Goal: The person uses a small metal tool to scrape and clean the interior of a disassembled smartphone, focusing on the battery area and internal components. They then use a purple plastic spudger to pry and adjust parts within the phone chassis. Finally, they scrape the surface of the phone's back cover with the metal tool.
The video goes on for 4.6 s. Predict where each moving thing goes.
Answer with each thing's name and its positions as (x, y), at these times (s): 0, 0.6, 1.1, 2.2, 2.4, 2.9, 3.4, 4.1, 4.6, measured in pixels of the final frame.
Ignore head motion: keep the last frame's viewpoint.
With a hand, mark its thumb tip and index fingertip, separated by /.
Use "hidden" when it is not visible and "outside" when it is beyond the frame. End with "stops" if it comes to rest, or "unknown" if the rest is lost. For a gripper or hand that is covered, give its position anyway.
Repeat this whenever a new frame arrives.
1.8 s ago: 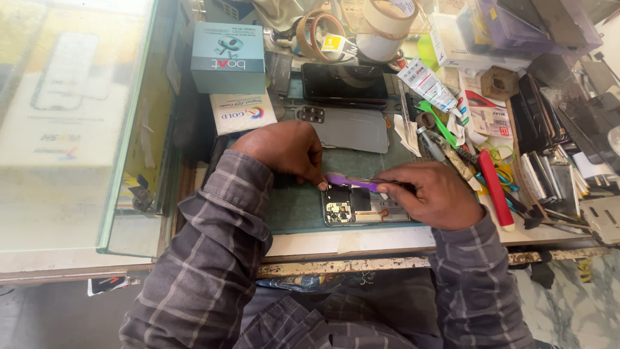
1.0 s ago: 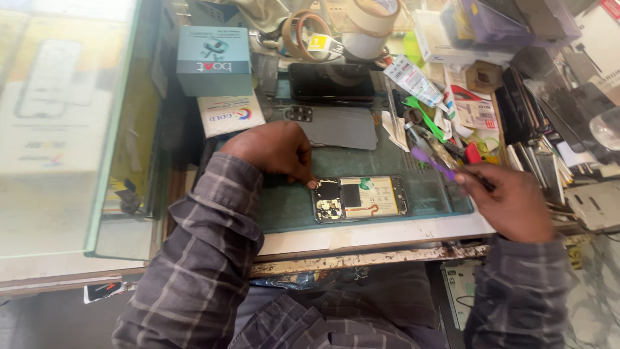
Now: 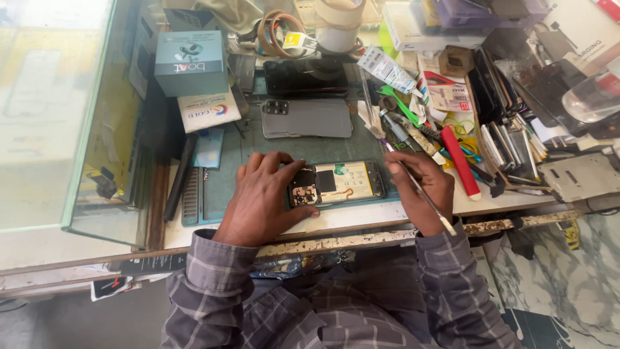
thin metal scraping tool: (419, 189) (417, 189) (402, 188) (412, 183) (405, 189) (412, 178) (406, 171) (390, 171) (349, 172)
left hand: (314, 217)/(300, 160) (315, 214)/(296, 157) (317, 211)/(299, 158) (316, 213)/(299, 159) (317, 212)/(298, 159) (318, 211)/(294, 158) (316, 214)/(292, 162) (311, 213)/(286, 147) (298, 210)/(279, 142)
right hand: (399, 167)/(394, 157) (382, 172)/(383, 162) (374, 168)/(376, 157) (379, 164)/(382, 157) (377, 166)/(380, 158) (380, 164)/(382, 156) (365, 161)/(366, 155) (349, 165)/(349, 158) (310, 174)/(309, 164)

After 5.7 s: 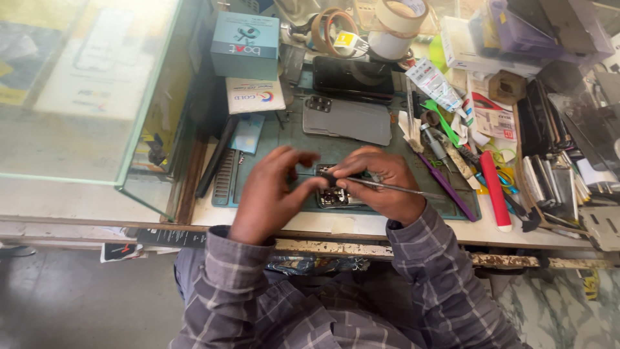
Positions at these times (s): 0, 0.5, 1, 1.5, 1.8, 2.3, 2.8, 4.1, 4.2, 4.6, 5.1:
thin metal scraping tool: (386, 186) (408, 163) (396, 165) (399, 159) (372, 161) (373, 163) (375, 178) (380, 181) (378, 178) (380, 182) (400, 167)
left hand: (325, 187)/(314, 157) (307, 165)/(293, 176) (311, 178)/(311, 168) (311, 177)/(311, 170) (311, 179)/(309, 170) (305, 176)/(308, 170) (307, 177)/(309, 170) (308, 177)/(309, 170) stops
right hand: (338, 185)/(336, 176) (366, 163)/(364, 154) (353, 166)/(354, 162) (353, 162)/(356, 158) (334, 166)/(336, 160) (333, 181)/(329, 174) (335, 191)/(330, 181) (340, 196)/(334, 186) (339, 194)/(333, 184) (341, 207)/(334, 199) (370, 201)/(358, 198)

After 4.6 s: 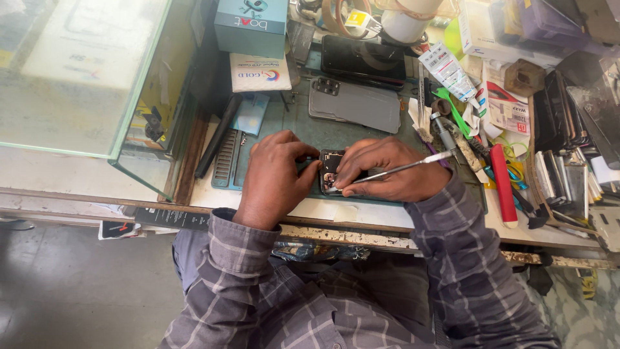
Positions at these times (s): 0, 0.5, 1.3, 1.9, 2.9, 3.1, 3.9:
purple cleaning brush: (441, 161) (441, 161) (441, 161) (441, 161) (441, 161) (448, 167) (453, 155)
thin metal scraping tool: (389, 173) (411, 158) (474, 167) (469, 200) (449, 209) hidden hidden
left hand: (315, 164)/(314, 156) (318, 163)/(315, 153) (324, 161)/(324, 149) (326, 164)/(326, 150) (325, 166)/(324, 151) (331, 170)/(323, 143) (329, 206)/(326, 142)
right hand: (348, 196)/(341, 188) (377, 192)/(364, 188) (438, 195)/(425, 191) (428, 201)/(434, 194) (420, 179)/(426, 175) (443, 168)/(454, 186) (448, 154)/(453, 150)

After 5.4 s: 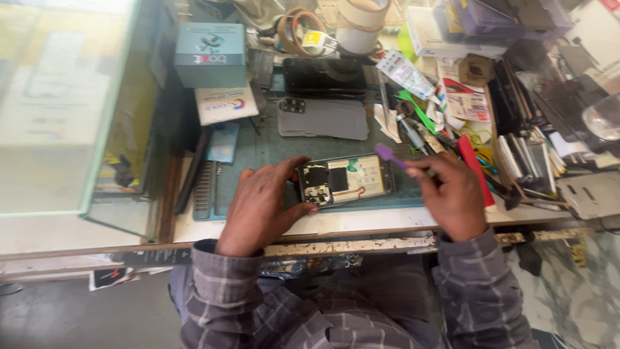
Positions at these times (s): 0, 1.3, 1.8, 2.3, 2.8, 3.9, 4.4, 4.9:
purple cleaning brush: (417, 172) (425, 205) (399, 208) (374, 212) (364, 211) (361, 219) (336, 214) (335, 181)
left hand: (316, 214)/(306, 159) (314, 212)/(305, 160) (313, 210)/(306, 157) (314, 212)/(308, 157) (314, 219)/(308, 156) (318, 235)/(307, 156) (317, 232)/(306, 158) (316, 221)/(305, 159)
right hand: (410, 170)/(408, 162) (431, 208)/(424, 201) (405, 211)/(397, 203) (381, 213)/(374, 207) (371, 212)/(365, 206) (366, 219)/(358, 212) (340, 216)/(337, 210) (338, 185)/(334, 178)

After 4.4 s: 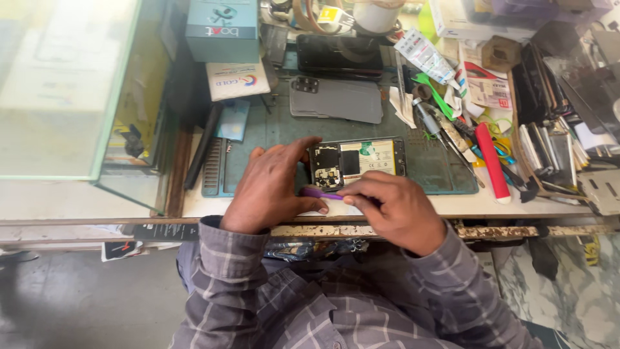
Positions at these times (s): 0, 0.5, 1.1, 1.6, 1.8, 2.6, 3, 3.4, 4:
purple cleaning brush: (344, 198) (345, 164) (347, 183) (394, 136) (430, 128) (425, 133) stops
left hand: (324, 215)/(317, 138) (324, 204)/(315, 140) stops
right hand: (349, 199)/(346, 193) (349, 168)/(344, 160) (348, 179)/(342, 171) (399, 142)/(393, 127) (435, 135)/(432, 116) (480, 143)/(484, 131) (492, 151)/(500, 136) (461, 146)/(468, 134) (460, 150)/(468, 145)

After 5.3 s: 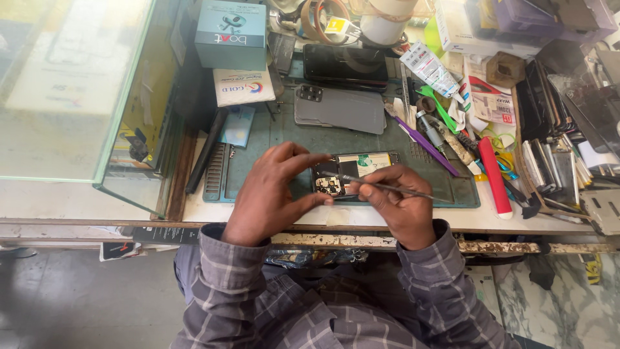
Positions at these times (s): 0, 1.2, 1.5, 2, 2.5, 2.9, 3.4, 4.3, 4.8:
thin metal scraping tool: (397, 189) (368, 194) (372, 196) (369, 196) (368, 196) (371, 197) (369, 194) (367, 192) (361, 191)
left hand: (329, 203)/(323, 160) (323, 206)/(298, 161) stops
right hand: (367, 190)/(369, 180) (343, 189)/(337, 177) (344, 191)/(340, 181) (343, 191)/(340, 181) (344, 191)/(341, 181) (344, 191)/(343, 183) (344, 190)/(342, 183) (341, 186)/(337, 177) (341, 184)/(336, 170)

